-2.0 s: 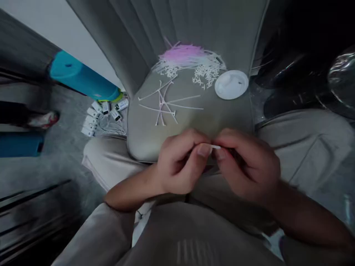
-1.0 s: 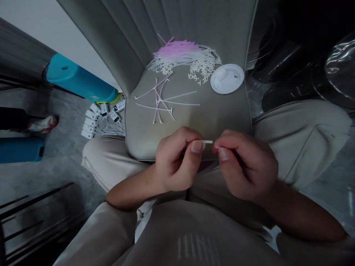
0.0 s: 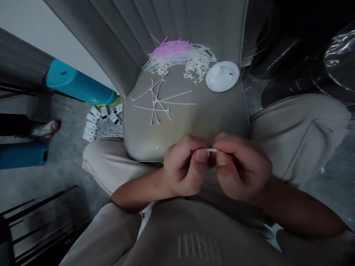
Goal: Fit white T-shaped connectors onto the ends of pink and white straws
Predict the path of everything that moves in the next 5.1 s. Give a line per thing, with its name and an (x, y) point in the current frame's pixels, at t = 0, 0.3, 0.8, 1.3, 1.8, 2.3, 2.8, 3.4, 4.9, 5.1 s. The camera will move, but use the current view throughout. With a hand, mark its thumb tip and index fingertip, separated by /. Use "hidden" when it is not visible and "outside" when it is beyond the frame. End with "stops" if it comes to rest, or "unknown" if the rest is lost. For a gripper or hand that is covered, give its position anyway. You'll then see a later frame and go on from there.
white T-connector with attached straws: (210, 150) (211, 152) (211, 156) (212, 158) (213, 158) (213, 158) (214, 157) (208, 156) stops
short thin pale pink straw: (218, 151) (218, 152) (218, 156) (218, 158) (219, 158) (219, 158) (219, 158) (215, 157) (215, 157) (212, 151)
left hand: (206, 154)/(213, 157) (208, 155)/(212, 162) (211, 158)/(216, 163) (215, 164)/(213, 168) (215, 162)/(207, 171) (215, 162)/(206, 171) (214, 158)/(211, 166) (209, 157)/(213, 161) (211, 161)/(211, 165) (210, 163)/(208, 167)
right hand: (212, 153)/(214, 165) (212, 155)/(212, 165) (214, 159)/(211, 168) (214, 161)/(210, 169) (219, 163)/(218, 181) (219, 160)/(220, 176) (220, 160)/(223, 178) stops

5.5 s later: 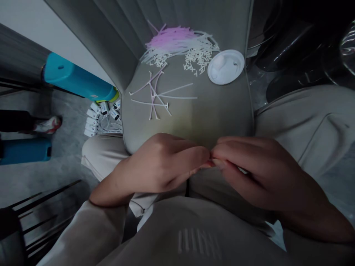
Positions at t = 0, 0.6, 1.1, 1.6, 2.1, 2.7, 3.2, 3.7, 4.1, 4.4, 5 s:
white T-connector with attached straws: (194, 145) (170, 128) (154, 128) (149, 132) (158, 126) (178, 114) (130, 126) stops
short thin pale pink straw: (210, 138) (204, 125) (193, 119) (198, 120) (196, 119) (196, 115) (192, 115) (187, 115) (182, 115) stops
left hand: (209, 169)/(203, 170) (190, 132)/(184, 132) (183, 123)/(184, 128) (181, 126)/(185, 121) (179, 122)/(186, 121) (189, 121)/(189, 106) unknown
right hand: (214, 158)/(228, 177) (196, 129)/(196, 126) (198, 114)/(203, 114) (194, 121)/(200, 115) (193, 120)/(199, 117) (195, 113)/(197, 113) (153, 153)/(141, 109) (152, 119)/(135, 133) (199, 83)/(210, 141) (159, 129)/(163, 141) (155, 154)/(132, 124)

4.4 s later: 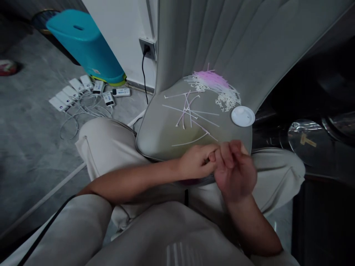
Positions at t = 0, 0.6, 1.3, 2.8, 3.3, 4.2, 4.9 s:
white T-connector with attached straws: (203, 133) (203, 133) (203, 133) (204, 125) (212, 124) (210, 128) (213, 134)
long pink straw: hidden hidden hidden (237, 67) (243, 113) (227, 127) (232, 127)
right hand: (230, 147)/(233, 155) (193, 161)/(200, 132) (234, 131)/(217, 149) (233, 69)/(229, 71) (244, 106)/(245, 94) (221, 123)/(220, 126) (217, 126)/(214, 132)

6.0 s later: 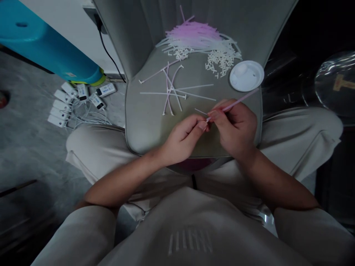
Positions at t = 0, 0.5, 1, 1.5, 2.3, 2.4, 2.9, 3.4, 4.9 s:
long pink straw: (234, 103) (234, 104) (233, 105) (236, 108) (235, 109) (235, 110) (235, 109) (236, 109) (235, 113)
right hand: (208, 108)/(210, 120) (210, 108)/(210, 119) (210, 108)/(211, 120) (213, 109)/(212, 120) (213, 112)/(211, 122) (212, 112)/(210, 122) (213, 112)/(211, 120) (215, 110)/(211, 119) (212, 115)/(209, 125)

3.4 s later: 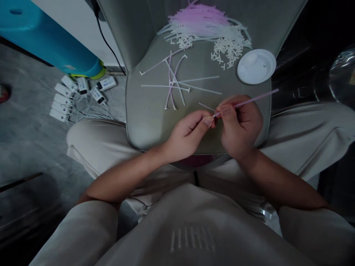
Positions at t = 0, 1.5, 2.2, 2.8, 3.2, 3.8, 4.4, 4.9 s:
white T-connector with attached straws: (212, 117) (213, 119) (190, 98) (199, 108) (197, 106) (198, 104) (201, 105) (203, 107)
long pink straw: (247, 102) (246, 106) (218, 87) (206, 107) (210, 100) (206, 105) (207, 105) (210, 107)
left hand: (213, 116)/(211, 129) (216, 119)/(213, 132) (199, 97)/(198, 102) (200, 109)/(205, 107) (203, 110)/(208, 100) (199, 108)/(198, 110) (202, 110)/(203, 111) (204, 112)/(205, 114)
right hand: (224, 103)/(218, 114) (220, 109)/(216, 120) (231, 85)/(223, 88) (206, 104)/(201, 108) (207, 101)/(213, 103) (200, 105)/(207, 108) (204, 102)/(209, 107) (207, 104)/(209, 109)

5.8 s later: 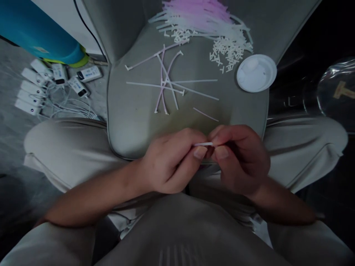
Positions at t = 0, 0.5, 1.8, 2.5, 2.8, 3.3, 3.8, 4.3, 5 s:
white T-connector with attached straws: (202, 144) (194, 151) (201, 129) (203, 136) (204, 136) (205, 136) (206, 138) stops
long pink straw: (212, 143) hidden (213, 131) (213, 137) (211, 138) (211, 137) (210, 139) stops
left hand: (207, 149)/(213, 158) (202, 143)/(213, 138) (205, 137)/(204, 139) (207, 141)/(209, 151) (208, 140)/(209, 147) (207, 141)/(209, 147) (207, 144)/(210, 149) (206, 146)/(209, 152) (206, 146)/(207, 152)
right hand: (214, 148)/(210, 149) (204, 135)/(210, 138) (209, 130)/(212, 144) (210, 138)/(211, 151) (209, 140)/(212, 154) (209, 139)/(210, 151) (205, 142)/(207, 153) (206, 143)/(208, 155) (210, 142)/(208, 153)

